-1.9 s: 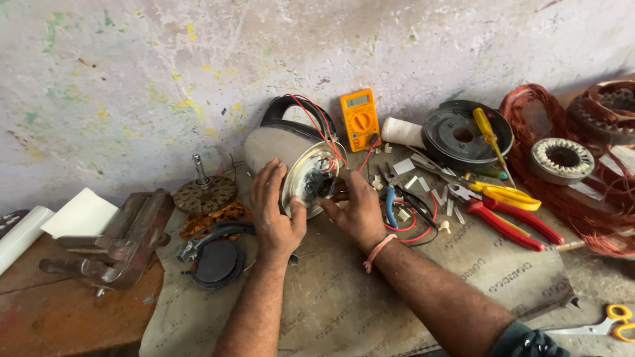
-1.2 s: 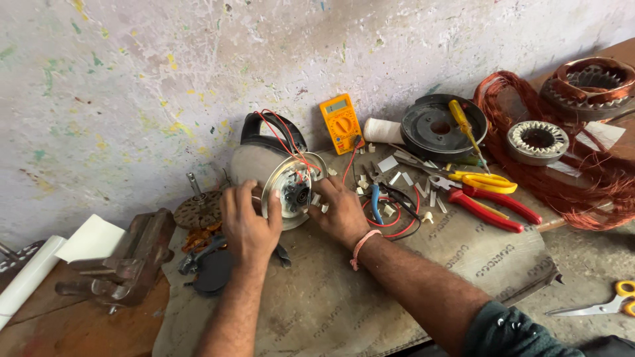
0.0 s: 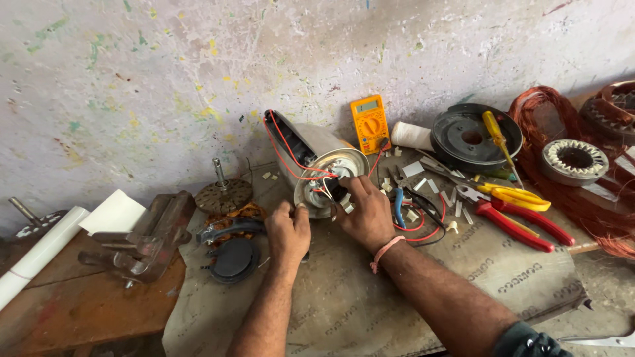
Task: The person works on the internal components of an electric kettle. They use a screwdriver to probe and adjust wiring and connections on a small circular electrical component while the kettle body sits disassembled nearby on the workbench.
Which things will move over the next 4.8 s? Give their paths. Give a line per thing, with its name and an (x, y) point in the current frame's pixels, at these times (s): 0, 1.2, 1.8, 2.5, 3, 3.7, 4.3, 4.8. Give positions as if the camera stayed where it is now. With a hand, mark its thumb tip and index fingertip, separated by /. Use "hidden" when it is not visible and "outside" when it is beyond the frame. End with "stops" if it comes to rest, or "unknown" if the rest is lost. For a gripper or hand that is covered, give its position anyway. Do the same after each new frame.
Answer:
round black kettle connector: (336, 188) (332, 186) (336, 186) (332, 185) (335, 187) (339, 187) (336, 179) (352, 181)
left hand: (302, 204)/(296, 215) (304, 206)/(299, 218) (304, 204)/(298, 217) (304, 205)/(298, 217) (302, 202)/(296, 216) (308, 125)/(299, 119) (292, 121)/(285, 128) (290, 118)/(284, 127)
right hand: (333, 206)/(342, 183) (331, 202)/(340, 180) (341, 201)/(342, 180) (339, 202)/(330, 188) (338, 202)/(334, 185) (340, 205)/(337, 186) (340, 197)/(332, 181) (352, 191)/(364, 171)

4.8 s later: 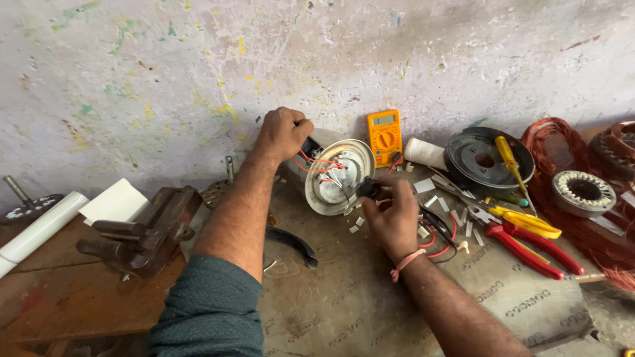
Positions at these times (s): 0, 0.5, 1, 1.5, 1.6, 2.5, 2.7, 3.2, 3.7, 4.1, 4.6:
steel electric kettle body: (330, 167) (330, 168) (332, 167) (332, 167) (331, 167) (329, 166) (327, 165) (325, 165) (322, 165) (332, 170) (332, 180)
round black kettle connector: (368, 189) (350, 182) (349, 182) (349, 181) (348, 181) (343, 183) (340, 184) (338, 186) (328, 183) (328, 159) (326, 159)
left hand: (310, 123)/(303, 131) (310, 125)/(302, 132) (311, 125)/(302, 134) (311, 125)/(303, 134) (311, 126)/(303, 134) (296, 119)/(284, 109) (288, 159)/(273, 143) (341, 197)/(287, 156) (332, 188)/(269, 150) (324, 160)/(270, 132) (325, 158)/(289, 136)
right hand: (367, 199)/(381, 180) (346, 196)/(357, 175) (344, 196)/(354, 177) (344, 196)/(354, 176) (344, 196)/(354, 176) (344, 194)/(353, 177) (347, 191)/(351, 178) (362, 193)/(348, 179) (356, 192)/(358, 159) (377, 191)/(374, 164) (377, 187)/(370, 161)

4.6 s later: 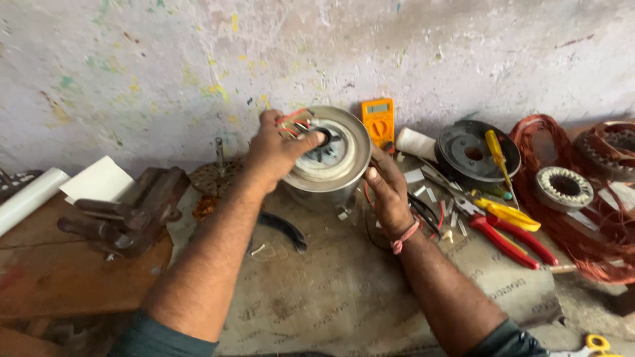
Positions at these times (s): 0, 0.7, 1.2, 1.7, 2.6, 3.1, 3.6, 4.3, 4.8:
steel electric kettle body: (326, 161) (310, 155) (317, 160) (317, 163) (312, 167) stops
round black kettle connector: (321, 139) (311, 130) (318, 140) stops
left hand: (321, 138)/(284, 114) (308, 132)/(278, 103) (316, 142)/(282, 104) (321, 142)/(285, 108) stops
right hand: (372, 169)/(365, 143) (350, 197)/(352, 192) (333, 228)/(338, 220) (347, 159)/(349, 156) (333, 148)/(342, 148) (335, 147)/(342, 153) (333, 150)/(341, 155) (337, 152)/(344, 149) (341, 159)/(334, 155)

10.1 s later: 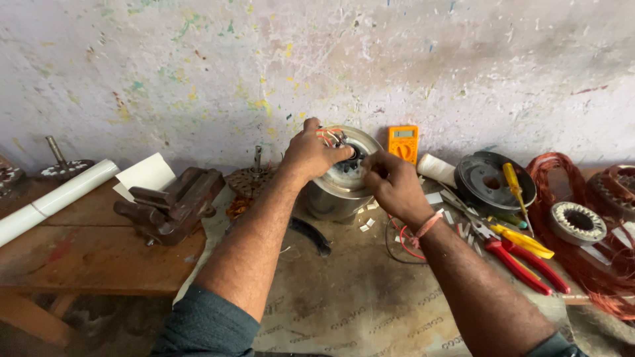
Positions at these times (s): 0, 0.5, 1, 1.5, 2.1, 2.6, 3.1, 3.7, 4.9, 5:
steel electric kettle body: (338, 178) (335, 180) (334, 179) (338, 179) (343, 176) (354, 180) (353, 185) (352, 189) stops
round black kettle connector: (351, 154) (348, 155) (348, 153) (348, 154) (349, 153) (356, 176) (354, 183) (357, 189) stops
left hand: (350, 155)/(313, 124) (348, 156)/(311, 123) (349, 155)/(311, 122) (351, 154)/(312, 120) (351, 152)/(311, 118) (356, 185)/(332, 123) (353, 198)/(343, 125) (356, 191)/(359, 129) (358, 192)/(365, 128) (357, 193)/(365, 129)
right hand: (371, 174)/(366, 169) (357, 172)/(364, 170) (358, 171)/(364, 168) (359, 169)/(366, 169) (335, 243)/(331, 239) (335, 243)/(341, 235) (358, 259)/(361, 258) (381, 179)/(378, 171) (375, 179)/(373, 172) (375, 179)/(372, 171)

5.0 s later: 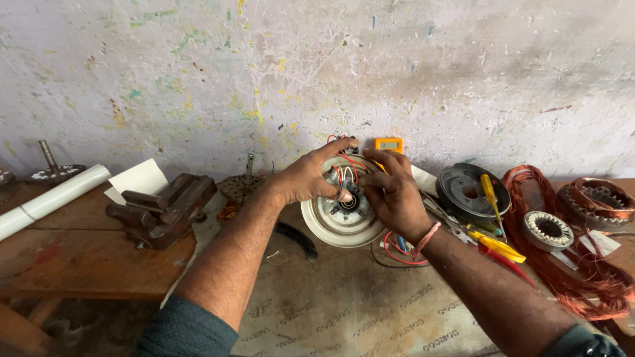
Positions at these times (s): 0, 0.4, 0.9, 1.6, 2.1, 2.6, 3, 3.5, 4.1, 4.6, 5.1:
right hand: (364, 189)/(362, 181) (368, 188)/(364, 183) (370, 192)/(364, 183) (368, 187)/(364, 180) (370, 187)/(365, 180) (370, 186)/(366, 178) (371, 195)/(363, 183) (371, 202)/(367, 192) (369, 200)/(364, 186) (368, 200)/(363, 183) (368, 186)/(360, 175)

